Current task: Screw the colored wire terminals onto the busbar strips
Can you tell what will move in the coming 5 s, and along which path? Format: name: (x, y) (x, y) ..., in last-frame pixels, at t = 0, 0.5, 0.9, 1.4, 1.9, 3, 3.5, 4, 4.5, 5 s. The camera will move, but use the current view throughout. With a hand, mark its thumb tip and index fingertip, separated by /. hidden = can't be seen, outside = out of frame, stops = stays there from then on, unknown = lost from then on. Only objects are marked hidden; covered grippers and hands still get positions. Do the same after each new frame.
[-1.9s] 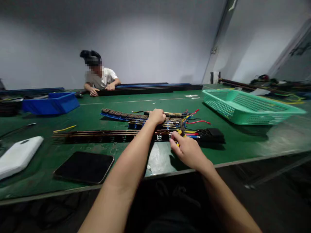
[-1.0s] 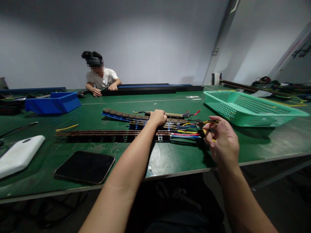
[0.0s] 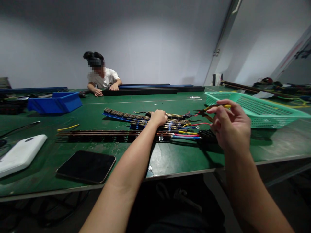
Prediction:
yellow-and-black needle-nose pliers: (210, 111) (200, 109) (201, 108) (188, 119) (202, 116) (197, 155) (199, 157) (190, 153) (182, 149) (182, 150)
right hand: (217, 106)/(217, 103) (197, 99)/(199, 100) (200, 99)/(202, 96) (180, 117)/(183, 119) (206, 98)/(205, 107) (193, 169)/(198, 153) (195, 184)/(206, 169) (185, 163)/(187, 154) (172, 161)/(173, 153) (167, 158)/(175, 146)

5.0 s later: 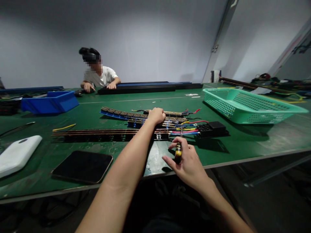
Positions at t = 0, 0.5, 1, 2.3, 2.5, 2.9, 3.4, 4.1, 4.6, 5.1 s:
yellow-and-black needle-nose pliers: (179, 148) (188, 143) (172, 161) (183, 137) (191, 136) (200, 138) (205, 127) (203, 122) (187, 128) (202, 104)
right hand: (164, 156)/(172, 144) (206, 131)/(199, 147) (160, 173)/(163, 172) (171, 145)/(175, 145) (191, 131)/(190, 133) (200, 142)/(201, 142) (205, 132)/(207, 120) (201, 124)/(210, 107) (183, 135)/(177, 131) (201, 105)/(207, 91)

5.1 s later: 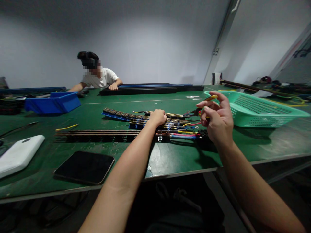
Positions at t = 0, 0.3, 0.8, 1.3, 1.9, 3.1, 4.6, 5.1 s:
yellow-and-black needle-nose pliers: (204, 106) (201, 102) (194, 108) (184, 121) (202, 115) (197, 151) (190, 151) (190, 150)
right hand: (203, 108)/(209, 94) (199, 103)/(203, 90) (193, 112)/(192, 100) (183, 123)/(177, 120) (213, 96)/(208, 107) (188, 163)/(195, 143) (191, 147)/(190, 156) (179, 158)/(180, 151)

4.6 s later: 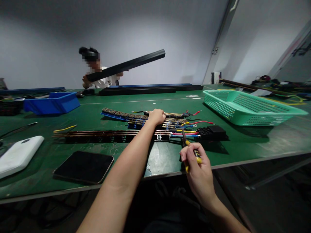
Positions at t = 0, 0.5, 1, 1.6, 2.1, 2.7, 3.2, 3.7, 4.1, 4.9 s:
yellow-and-black needle-nose pliers: (188, 150) (188, 149) (197, 153) (183, 138) (213, 127) (205, 128) (195, 128) (206, 111) (196, 106) (198, 117)
right hand: (189, 146)/(188, 155) (178, 157)/(178, 150) (200, 165)/(191, 153) (174, 142)/(174, 142) (229, 124)/(217, 121) (217, 116)/(209, 119) (188, 128)/(188, 131) (216, 100)/(208, 102) (189, 99)/(190, 104) (195, 113)/(197, 112)

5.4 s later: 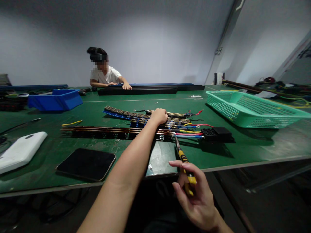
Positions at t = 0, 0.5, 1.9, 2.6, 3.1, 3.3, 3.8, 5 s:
yellow-and-black needle-nose pliers: (184, 161) (192, 150) (192, 158) (184, 140) (200, 138) (211, 130) (206, 125) (194, 110)
right hand: (176, 184)/(181, 164) (185, 163)/(192, 146) (185, 171)/(186, 163) (176, 143)/(175, 144) (208, 139)/(204, 137) (221, 133)/(218, 127) (203, 121)/(200, 122) (185, 106)/(187, 109)

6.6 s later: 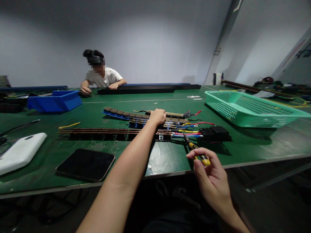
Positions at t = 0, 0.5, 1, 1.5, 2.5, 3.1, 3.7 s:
yellow-and-black needle-nose pliers: (195, 151) (183, 147) (192, 147) (190, 155) (193, 136) (195, 137) (209, 126)
right hand: (196, 159)/(194, 152) (177, 159)/(175, 155) (210, 139)/(205, 150) (182, 165)/(183, 165) (196, 134)/(192, 132) (204, 128)/(200, 132) (217, 123)/(212, 119)

